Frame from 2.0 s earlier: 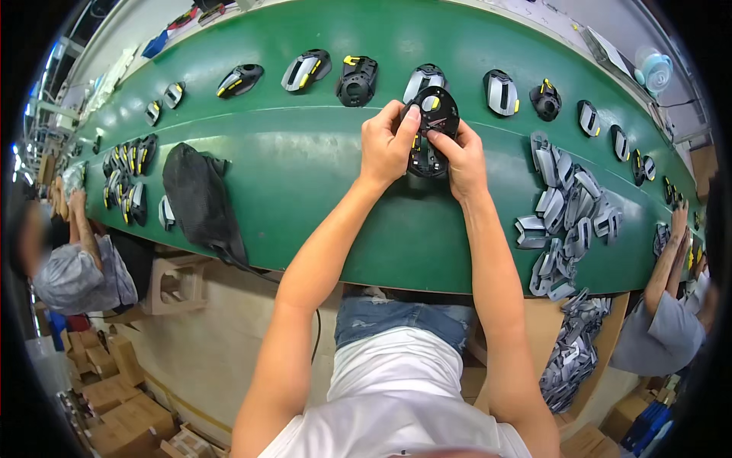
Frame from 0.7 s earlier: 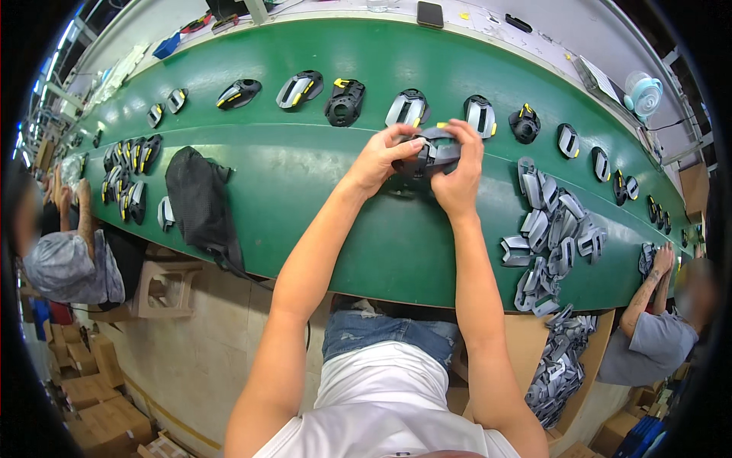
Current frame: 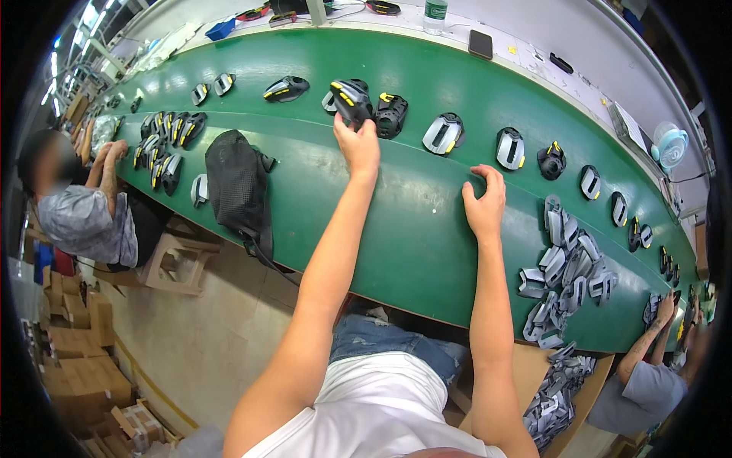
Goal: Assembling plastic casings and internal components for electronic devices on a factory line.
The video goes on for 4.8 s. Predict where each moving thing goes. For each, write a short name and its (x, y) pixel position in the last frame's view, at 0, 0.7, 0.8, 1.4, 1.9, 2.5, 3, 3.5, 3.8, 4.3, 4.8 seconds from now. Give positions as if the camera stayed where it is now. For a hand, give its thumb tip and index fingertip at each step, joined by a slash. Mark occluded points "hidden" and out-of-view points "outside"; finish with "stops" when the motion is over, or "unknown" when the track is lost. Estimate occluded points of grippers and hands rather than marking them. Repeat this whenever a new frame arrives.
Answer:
gray slotted plastic cover: hidden hidden hidden (553, 199) (481, 187) (473, 206) (470, 216) (473, 212) (479, 208) stops
left hand: (370, 118)/(341, 107) (394, 125)/(366, 100) (391, 121)/(362, 98) (402, 120)/(378, 100) (483, 171)/(481, 160) (483, 171)/(475, 179) (481, 178)/(470, 194) (482, 174)/(471, 191) (483, 176)/(477, 191) stops
right hand: (472, 185)/(478, 171) (462, 182)/(469, 170) (466, 181)/(473, 170) (543, 208)/(558, 186) (486, 171)/(489, 153) (486, 180)/(482, 188) (486, 188)/(482, 197) (488, 186)/(481, 198) (498, 188)/(487, 203) stops

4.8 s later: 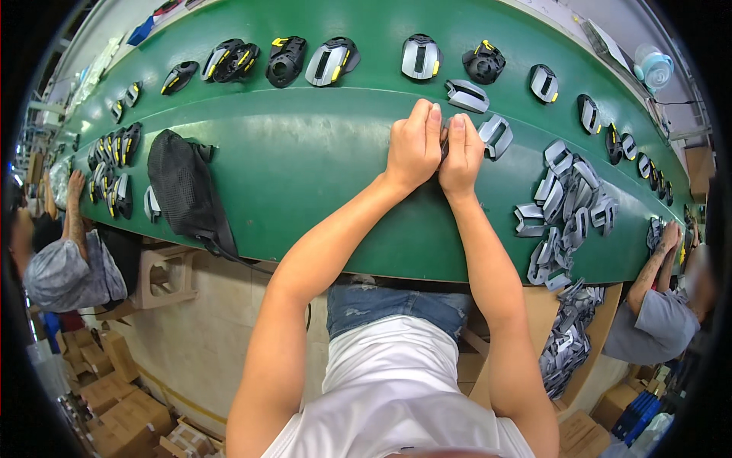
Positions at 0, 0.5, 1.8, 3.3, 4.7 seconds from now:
black casing with yellow buttons: (286, 61) (286, 61) (286, 61) (286, 61) (418, 117)
gray slotted plastic cover: (444, 140) (446, 143) (455, 138) hidden (455, 87)
left hand: (442, 110)/(437, 123) (444, 115)/(440, 128) (452, 113)/(448, 126) (453, 115)/(447, 117) (411, 70)/(412, 92)
right hand: (460, 117)/(449, 137) (459, 121)/(452, 140) (473, 121)/(460, 144) (467, 112)/(451, 129) (473, 94)/(478, 80)

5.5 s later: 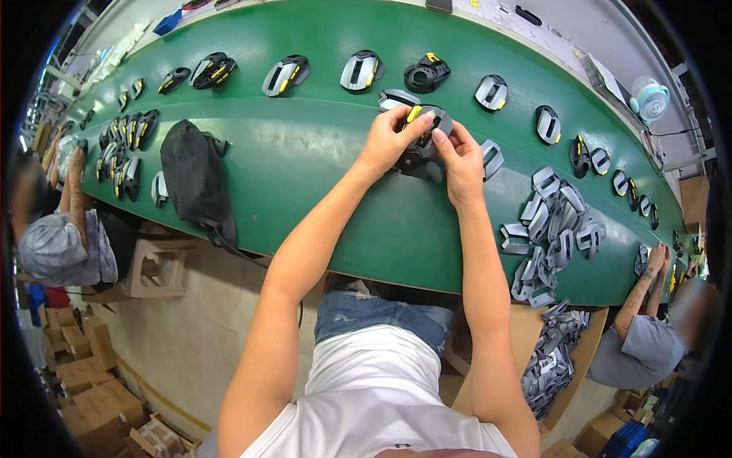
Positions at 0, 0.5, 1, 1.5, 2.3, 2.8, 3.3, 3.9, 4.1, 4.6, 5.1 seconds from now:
black casing with yellow buttons: (422, 137) (430, 143) (429, 120) (425, 125) (440, 138) (455, 146) (347, 74) (298, 71) stops
gray slotted plastic cover: (438, 126) (436, 141) hidden hidden hidden hidden (354, 69) (293, 71) stops
gray slotted plastic cover: (491, 159) (491, 159) (491, 159) (491, 159) (491, 159) (491, 159) (491, 159) (472, 160) (454, 153) (447, 166) (453, 171)
left hand: (431, 115)/(429, 121) (439, 128)/(421, 138) (404, 92)/(425, 114) (417, 102)/(427, 115) (430, 117)/(433, 126) (442, 127)/(442, 138) (371, 75)/(329, 70) (435, 137)/(437, 119) (455, 144)/(449, 132) (454, 138)/(446, 138) (459, 138)/(456, 156)
right hand: (438, 133)/(438, 119) (443, 140)/(440, 129) (444, 161)/(430, 145) (455, 142)/(458, 121) (446, 145)/(444, 132) (447, 147)/(451, 137) (462, 143)/(476, 127) (468, 166)/(487, 139) (459, 149)/(466, 130) (458, 142)/(452, 147) (462, 146)/(460, 156)

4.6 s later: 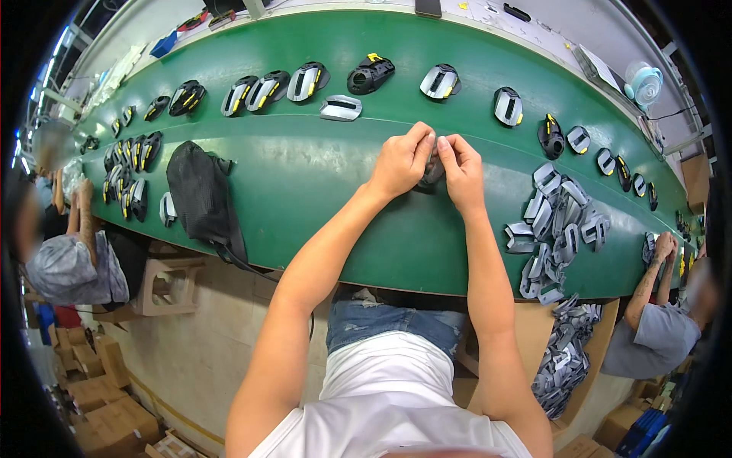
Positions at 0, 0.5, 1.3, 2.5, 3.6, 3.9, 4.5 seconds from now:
black casing with yellow buttons: (371, 74) (371, 74) (371, 74) (371, 74) (371, 74) (371, 74) (340, 55)
gray slotted plastic cover: (435, 167) (440, 171) (448, 175) hidden (443, 170) (433, 156) (426, 151)
left hand: (437, 137)/(430, 139) (442, 137)/(441, 156) (447, 141)/(443, 158) (448, 150)/(442, 156) (432, 133)/(431, 146) (427, 127)/(421, 134) (355, 66)/(326, 56)
right hand: (441, 141)/(437, 147) (446, 145)/(445, 155) (462, 146)/(455, 163) (457, 144)/(448, 162) (447, 149)/(440, 145) (428, 155)/(429, 143) (428, 145)/(431, 133)

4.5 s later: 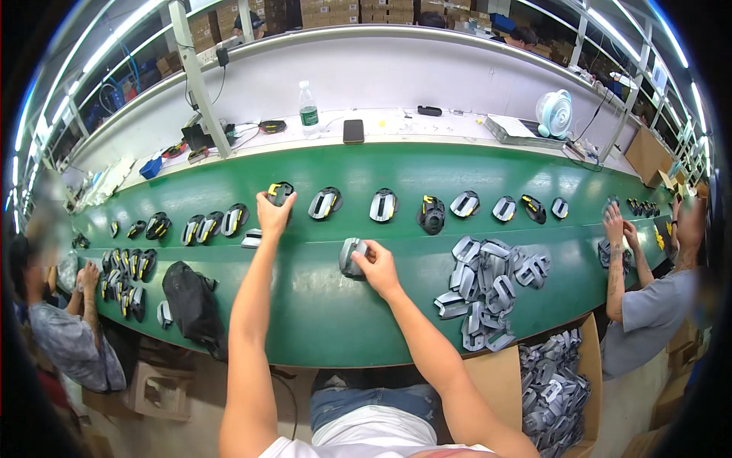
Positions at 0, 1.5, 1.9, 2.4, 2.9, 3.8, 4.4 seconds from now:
black casing with yellow buttons: (280, 194) (351, 258) (348, 254) (351, 253) (352, 257) (357, 258) (366, 263)
left hand: (297, 199)/(275, 193) (355, 247)/(357, 245) (341, 238)/(355, 245) (344, 241)/(348, 248) (344, 243)/(350, 249) (347, 242)/(353, 251) (356, 250)/(355, 257)
right hand: (358, 253)/(361, 243) (364, 254)/(362, 249) (363, 272)/(350, 260) (364, 254)/(364, 254) (367, 256)/(362, 253) (365, 259)/(367, 257) (366, 262)/(371, 260)

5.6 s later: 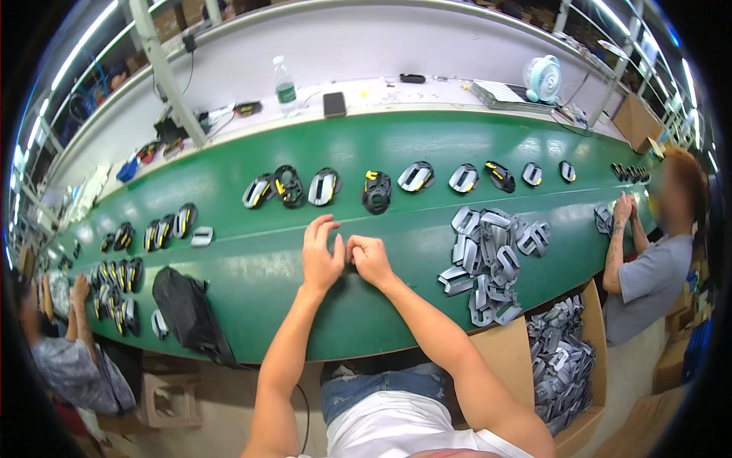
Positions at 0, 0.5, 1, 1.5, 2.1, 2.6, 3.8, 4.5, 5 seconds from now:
gray slotted plastic cover: (455, 281) (462, 275) (357, 220) (353, 256) (357, 253) (362, 251) (367, 252) stops
left hand: (340, 238)/(338, 226) (460, 288)/(450, 259) (351, 221)/(342, 208) (344, 232)/(347, 243) (352, 228)/(357, 242) (355, 230)/(360, 242) (361, 232)/(363, 245) stops
right hand: (358, 248)/(352, 253) (353, 241)/(347, 239) (355, 223)/(349, 223) (350, 232)/(350, 242) (360, 227)/(359, 242) (362, 229)/(367, 240) (375, 230)/(375, 248) (374, 234)/(378, 250) (378, 229)/(377, 247)

